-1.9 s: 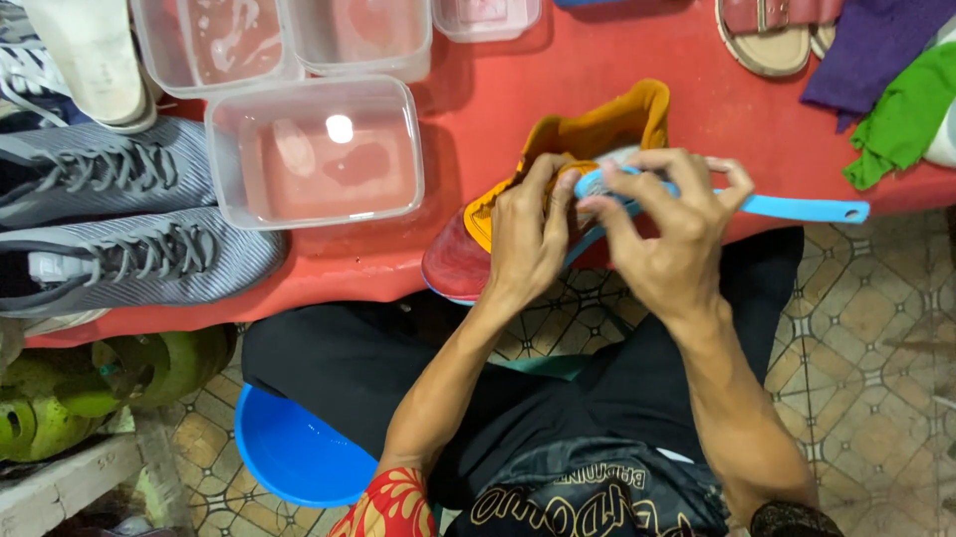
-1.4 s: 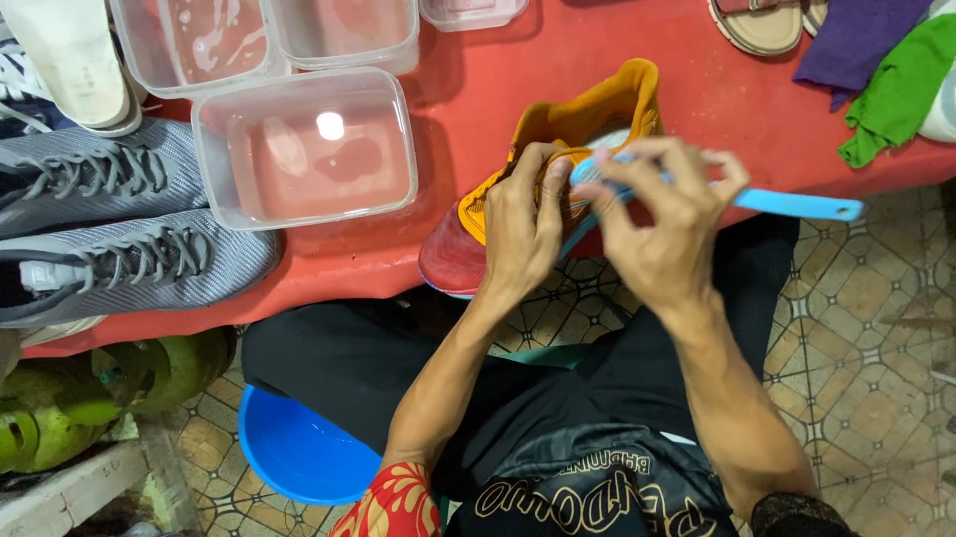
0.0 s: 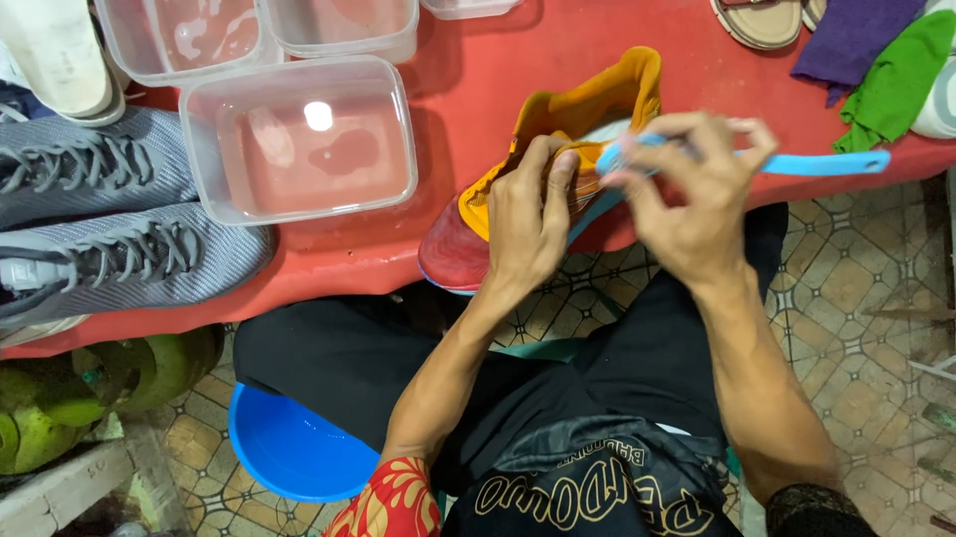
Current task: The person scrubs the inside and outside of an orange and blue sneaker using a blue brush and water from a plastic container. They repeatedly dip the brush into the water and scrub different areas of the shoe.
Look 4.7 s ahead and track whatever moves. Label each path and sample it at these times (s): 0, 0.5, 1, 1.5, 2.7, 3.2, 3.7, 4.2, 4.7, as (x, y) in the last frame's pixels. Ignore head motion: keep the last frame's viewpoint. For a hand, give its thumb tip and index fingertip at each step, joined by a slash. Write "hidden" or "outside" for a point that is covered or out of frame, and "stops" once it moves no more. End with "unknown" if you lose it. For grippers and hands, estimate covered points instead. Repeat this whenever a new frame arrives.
orange, red and blue sneaker: (550, 173) (554, 178) (548, 176) (544, 191) (527, 207) stops
light blue long-handled brush: (742, 160) (746, 162) (777, 134) (822, 118) (788, 136) (753, 173) (722, 189) (722, 201) (702, 201)
right hand: (601, 165)/(614, 152) (600, 184)/(614, 157) (641, 149)/(660, 145) (648, 146)/(660, 127) (635, 178)/(650, 158) (614, 192)/(627, 164) (597, 183)/(612, 154) (596, 185)/(612, 156) (580, 172)/(596, 146)

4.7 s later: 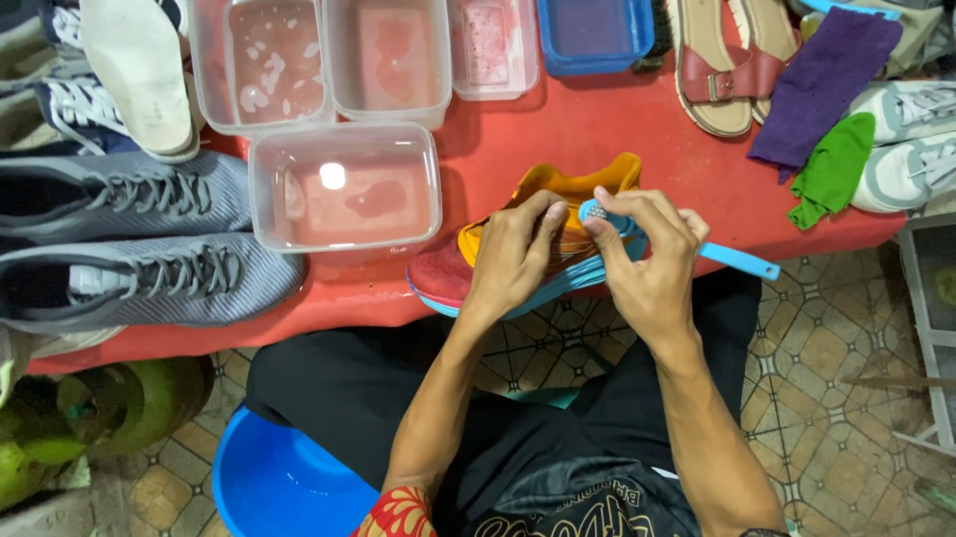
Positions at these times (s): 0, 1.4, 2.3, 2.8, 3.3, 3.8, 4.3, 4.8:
light blue long-handled brush: (680, 242) (708, 265) (692, 247) (752, 227) (757, 200) (784, 174) (762, 187) (717, 237)
right hand: (582, 216)/(594, 197) (606, 234)/(622, 217) (582, 221)/(595, 206) (628, 198)/(647, 187) (630, 201)/(640, 186) (643, 188)/(653, 173) (620, 205)/(633, 194) (602, 234)/(613, 228)

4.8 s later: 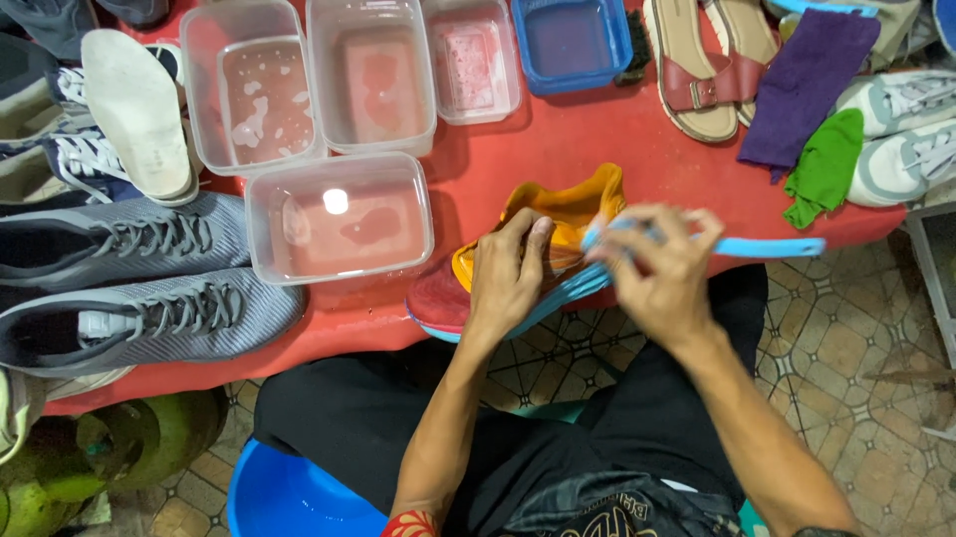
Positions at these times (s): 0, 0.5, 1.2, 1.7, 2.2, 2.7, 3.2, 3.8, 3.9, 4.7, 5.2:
light blue long-handled brush: (704, 245) (669, 257) (650, 259) (667, 260) (677, 260) (682, 252) (695, 241) (696, 229) (721, 213) (721, 206) (722, 201)
left hand: (541, 217)/(549, 244) (537, 216)/(550, 243) (536, 216)/(546, 240) (540, 217)/(552, 244) (542, 214)/(556, 242) stops
right hand: (590, 249)/(601, 242) (568, 250)/(578, 230) (550, 241)/(561, 223) (562, 240)/(573, 223) (572, 240)/(581, 220) (576, 225)/(583, 211) (599, 218)/(605, 197) (580, 248)/(590, 236) (615, 213)/(627, 203) (597, 228)/(610, 219) (594, 230)/(609, 223)

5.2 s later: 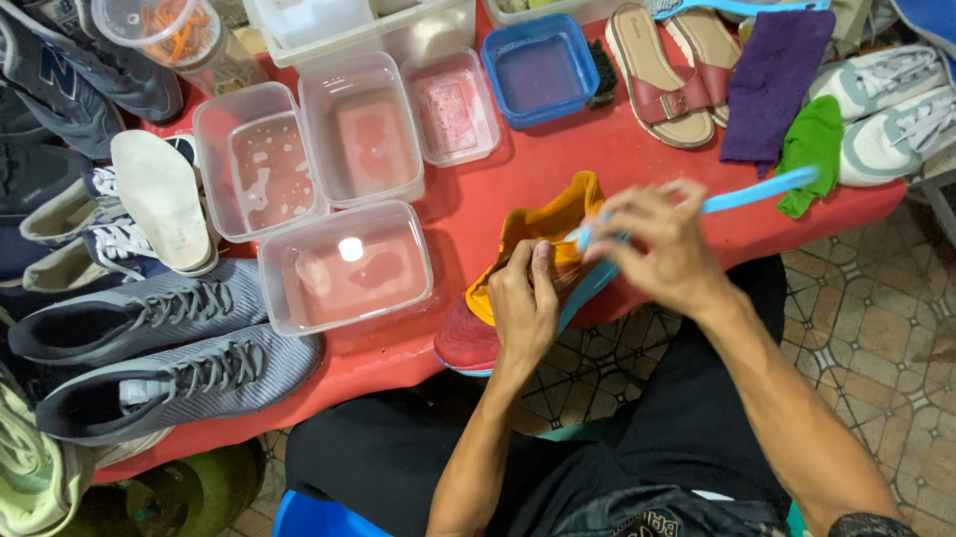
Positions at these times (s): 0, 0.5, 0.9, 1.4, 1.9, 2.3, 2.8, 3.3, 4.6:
light blue long-handled brush: (696, 207) (677, 229) (715, 214) (701, 210) (693, 217) (700, 211) (699, 204) (694, 208) (662, 251)
left hand: (537, 246)/(552, 265) (528, 242)/(547, 267) (530, 240)/(547, 265) (534, 240)/(549, 259) (545, 240)/(552, 254) (554, 244)/(552, 245) (548, 246)/(549, 244) (544, 245)/(549, 242) (544, 251)/(557, 244)
right hand: (580, 250)/(594, 241) (573, 267)/(580, 256) (603, 227)/(614, 223) (611, 233)/(629, 209) (585, 251)/(600, 245) (592, 239)/(608, 227) (590, 233)/(605, 223) (584, 235)/(599, 229) (557, 254)/(570, 241)

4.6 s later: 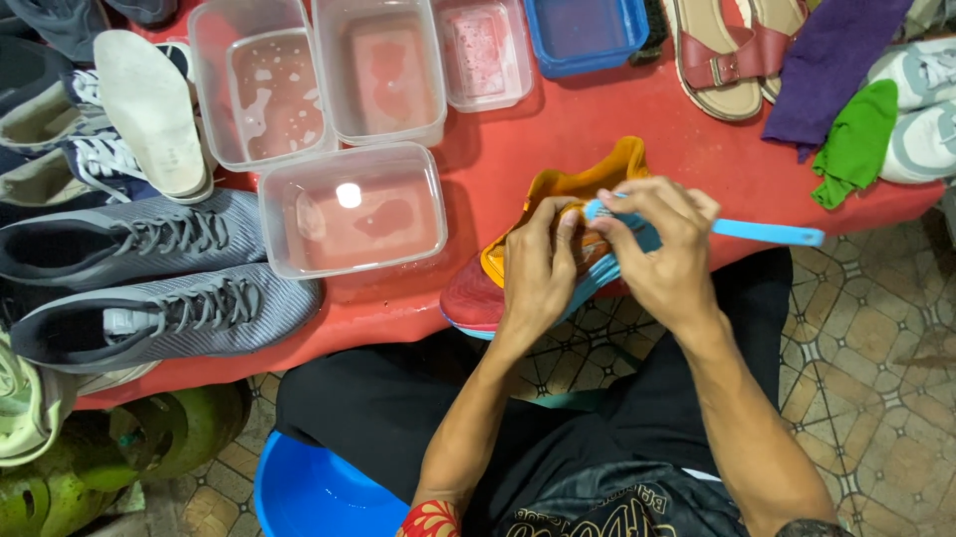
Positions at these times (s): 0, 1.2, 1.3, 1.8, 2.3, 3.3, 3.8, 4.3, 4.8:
light blue long-handled brush: (704, 225) (486, 122) (405, 80) (319, 83) (326, 74) (590, 27) (673, 19) (666, 24) (663, 42)
left hand: (572, 214)/(586, 207) (574, 216)/(586, 202) (582, 220)/(588, 203) (606, 232)/(609, 222) (584, 228)/(584, 251) (573, 209)/(576, 203) (575, 206)/(578, 200) (576, 204)/(579, 203) (589, 204)/(588, 199)
right hand: (586, 218)/(601, 205) (410, 144)/(354, 104) (320, 125)/(300, 77) (280, 111)/(292, 110) (289, 87)/(297, 103) (523, 31)/outside (613, 22)/(606, 2) (608, 18)/outside (637, 46)/outside

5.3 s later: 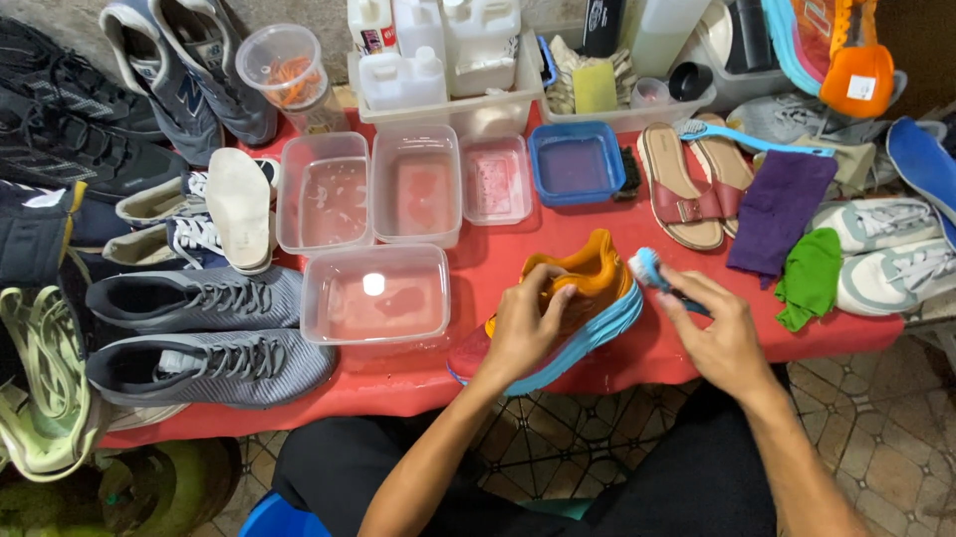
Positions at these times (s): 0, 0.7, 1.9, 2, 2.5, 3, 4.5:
light blue long-handled brush: (687, 298) (661, 324) (659, 332) (677, 329) (692, 336) (679, 330) (679, 329)
left hand: (572, 288)/(568, 274) (551, 315)/(557, 324) (544, 314)/(565, 311) (545, 315)/(564, 312) (547, 316)/(561, 307) stops
right hand: (661, 297)/(654, 270) (591, 311)/(606, 283) (563, 334)/(565, 319) (583, 318)/(589, 298) (608, 318)/(620, 298) (588, 326)/(598, 310) (595, 319)/(606, 311)

